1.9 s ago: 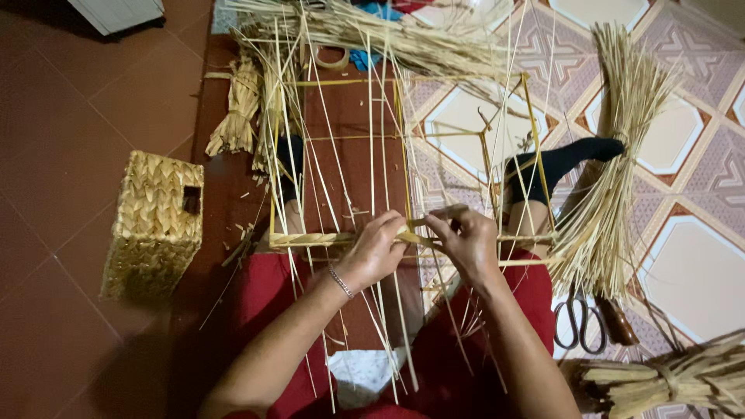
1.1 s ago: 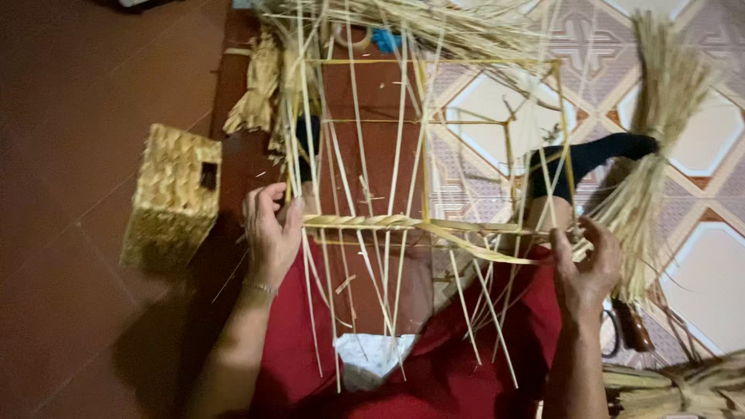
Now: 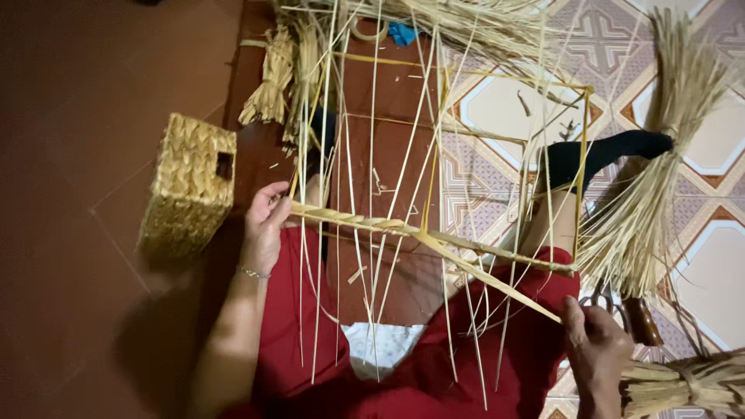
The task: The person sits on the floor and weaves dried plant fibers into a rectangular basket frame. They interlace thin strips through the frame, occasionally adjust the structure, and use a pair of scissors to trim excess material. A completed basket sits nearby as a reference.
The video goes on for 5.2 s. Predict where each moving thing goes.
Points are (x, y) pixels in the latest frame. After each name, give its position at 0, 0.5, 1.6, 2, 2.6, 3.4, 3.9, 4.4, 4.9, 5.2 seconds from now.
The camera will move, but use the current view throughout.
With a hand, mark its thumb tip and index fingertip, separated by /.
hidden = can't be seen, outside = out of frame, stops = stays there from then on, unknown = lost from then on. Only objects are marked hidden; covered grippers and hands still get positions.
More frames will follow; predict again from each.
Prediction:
rectangular wire basket frame with reed stakes: (433, 165) (446, 171) (447, 155) (443, 154) (453, 157) (450, 166) (453, 169) (446, 168) (444, 162) (448, 159)
tied bundle of wide dried fiber strips: (689, 386) (689, 386) (689, 386) outside outside outside stops
flat dried fiber strip: (495, 283) (490, 274) (533, 264) (505, 273) (518, 267) (574, 297) (559, 307) hidden hidden hidden
flat dried fiber strip: hidden hidden hidden hidden (646, 349) (575, 287) (567, 278) (574, 284) (582, 284) (600, 289)
left hand: (289, 198)/(288, 185) (349, 205)/(347, 203) (417, 217)/(421, 210) (408, 221)/(408, 215) (424, 243)/(424, 235) (429, 249)/(443, 245) (435, 250)/(439, 247) (431, 241)/(448, 208) (431, 239)/(443, 187) (444, 235)/(450, 199)
right hand: (567, 300)/(574, 308) (512, 272)/(525, 260) (500, 252)/(511, 243) (638, 353)/(662, 350) (567, 348)/(580, 339) (484, 240)/(484, 236) (460, 241)/(461, 237) (476, 249)/(481, 239) (462, 247)/(475, 240) (489, 236)/(484, 222)

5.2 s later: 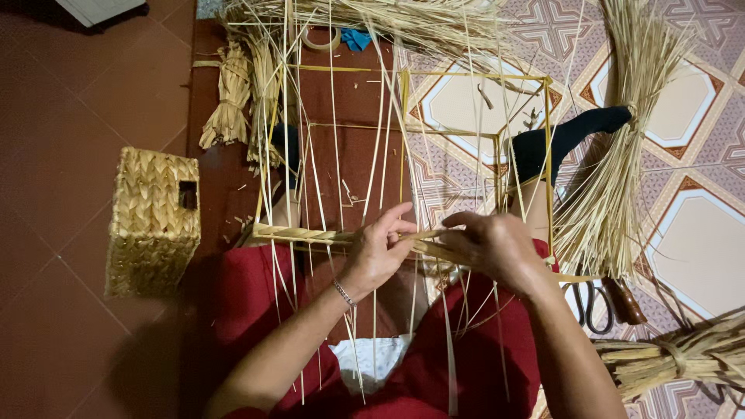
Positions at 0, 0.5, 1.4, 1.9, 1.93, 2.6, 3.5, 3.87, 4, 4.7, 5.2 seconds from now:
flat dried fiber strip: (559, 277) (532, 204) (530, 228) (543, 221) (542, 221) (558, 267) (553, 254) (535, 204) (564, 218) (553, 253) (469, 257)
left hand: (409, 240)/(411, 204) (419, 251)/(423, 215) (414, 220)/(415, 223) (416, 228)/(413, 228) (416, 226)/(413, 226) (414, 224)/(414, 231) (419, 247)/(429, 232) (436, 256)/(427, 248) (440, 255)/(415, 252) (434, 228)/(429, 228) (423, 216)/(427, 182)
right hand: (448, 237)/(444, 223) (412, 255)/(442, 220) (607, 197)/(636, 192) (448, 241)/(463, 236) (449, 239)/(463, 237) (446, 282)/(460, 253) (466, 230)/(463, 224) (453, 234)/(449, 216) (468, 230)/(472, 217) (455, 246)/(470, 256) (473, 257)/(479, 245)

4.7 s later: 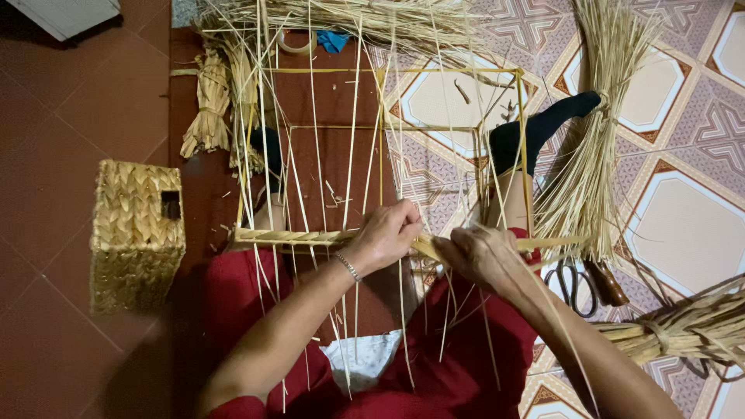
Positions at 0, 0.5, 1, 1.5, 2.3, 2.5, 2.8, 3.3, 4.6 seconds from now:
flat dried fiber strip: (536, 242) (454, 251) (450, 247) (571, 222) (561, 250) (452, 253) (455, 248) (474, 242) (466, 244)
left hand: (419, 226)/(414, 226) (407, 214)/(409, 181) (410, 222)/(409, 223) (423, 251)/(432, 236) (429, 231)/(425, 231) (437, 219)/(430, 219) (425, 219)/(433, 191) (442, 243)/(453, 228) (450, 223)/(445, 227)
right hand: (440, 241)/(456, 250) (458, 252)/(463, 239) (463, 257)/(463, 244) (469, 228)/(457, 221) (455, 233)/(476, 230) (461, 251)/(473, 255) (471, 265)/(479, 247) (496, 237)/(495, 230) (483, 233)/(502, 242)

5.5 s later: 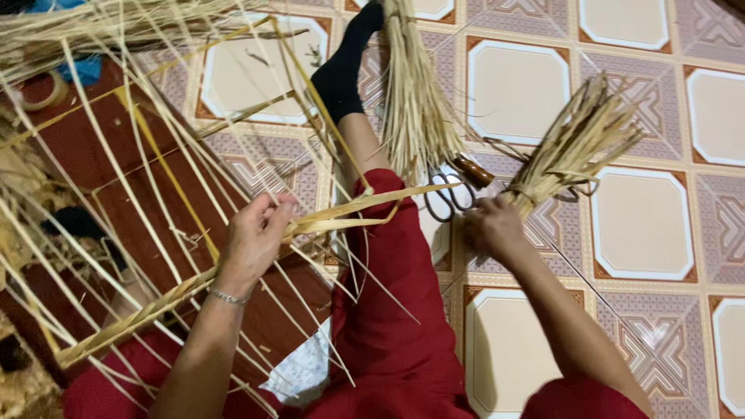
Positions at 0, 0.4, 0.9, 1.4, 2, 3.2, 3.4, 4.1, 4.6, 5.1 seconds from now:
rectangular wire basket frame with reed stakes: (180, 192) (182, 187) (181, 184) (184, 186) (184, 186) (184, 186) (172, 184) (171, 179) (172, 185) (170, 185)
tied bundle of wide dried fiber strips: (559, 157) (542, 168) (528, 176) (522, 180) (553, 168) (530, 216) stops
flat dried fiber strip: (367, 203) (365, 200) (361, 199) (366, 199) (366, 199) (366, 199) (360, 203) (391, 181) hidden hidden
flat dried fiber strip: hidden hidden hidden hidden (457, 246) (386, 222) (397, 209) (390, 190) (399, 191) (380, 186)
left hand: (289, 205)/(293, 200) (289, 212)/(292, 208) (274, 230)/(255, 222) (441, 276)/(433, 252) (398, 285)/(408, 282) (345, 296)/(342, 288) (286, 231)/(279, 218) (287, 232)/(285, 232) (282, 212)/(278, 201) (280, 224)/(288, 229)
right hand: (470, 226)/(470, 218) (444, 241)/(439, 229) (493, 211)/(508, 209) (495, 214)/(497, 219) (509, 206)/(509, 202) (364, 285)/(360, 270) (388, 210)/(387, 202) (304, 216)/(318, 207) (320, 220)/(328, 208) (351, 236)/(342, 221)

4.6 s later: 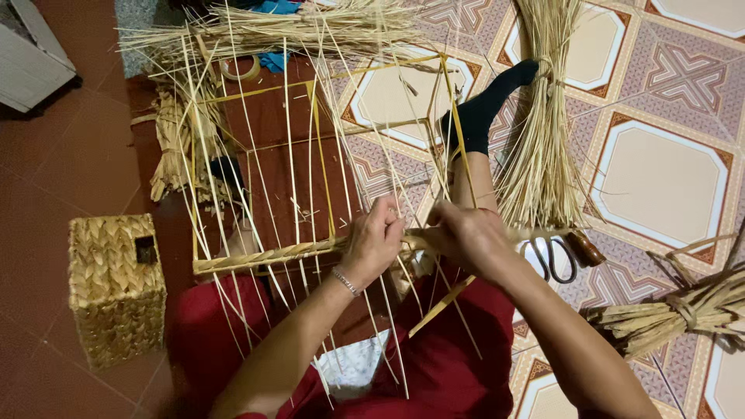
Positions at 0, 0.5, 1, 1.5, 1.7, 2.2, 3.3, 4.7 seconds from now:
flat dried fiber strip: (518, 234) (498, 224) (562, 199) (453, 216) (527, 209) (450, 239) (457, 227) (478, 221)
left hand: (397, 219)/(398, 208) (390, 228)/(394, 235) (421, 243)/(426, 225) (423, 214)/(417, 228) (424, 229)/(420, 226) (424, 211)/(414, 192) (417, 217)/(413, 212) (412, 211)/(419, 176)
right hand: (430, 237)/(440, 229) (456, 262)/(453, 245) (446, 219)/(450, 213) (463, 218)/(464, 214) (440, 224)/(457, 217) (450, 234)/(461, 237) (473, 216)/(477, 210) (482, 226)/(495, 215)

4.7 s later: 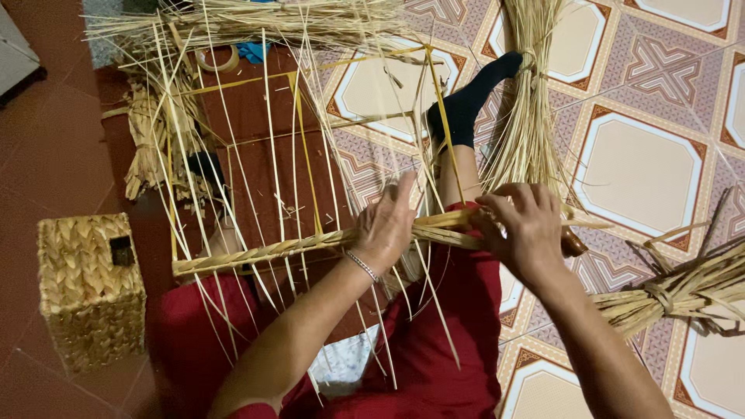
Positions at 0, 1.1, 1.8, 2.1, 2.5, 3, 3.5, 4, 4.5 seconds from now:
flat dried fiber strip: (466, 218) (450, 199) (453, 224) (451, 230) (454, 224) (486, 222) (463, 192) (468, 204) (460, 229)
left hand: (400, 210)/(405, 174) (443, 243)/(423, 234) (426, 216)/(423, 218) (426, 201)/(421, 204) (416, 207)/(418, 210) (431, 216)/(438, 208) (435, 227)/(438, 228) (461, 226)/(433, 232) (443, 220)/(439, 216)
right hand: (470, 222)/(482, 211) (472, 181)/(485, 183) (445, 211)/(461, 202) (458, 229)/(467, 232) (472, 243)/(464, 217) (503, 242)/(498, 229) (474, 206)/(490, 177) (496, 197)/(501, 194) (460, 223)/(469, 210)

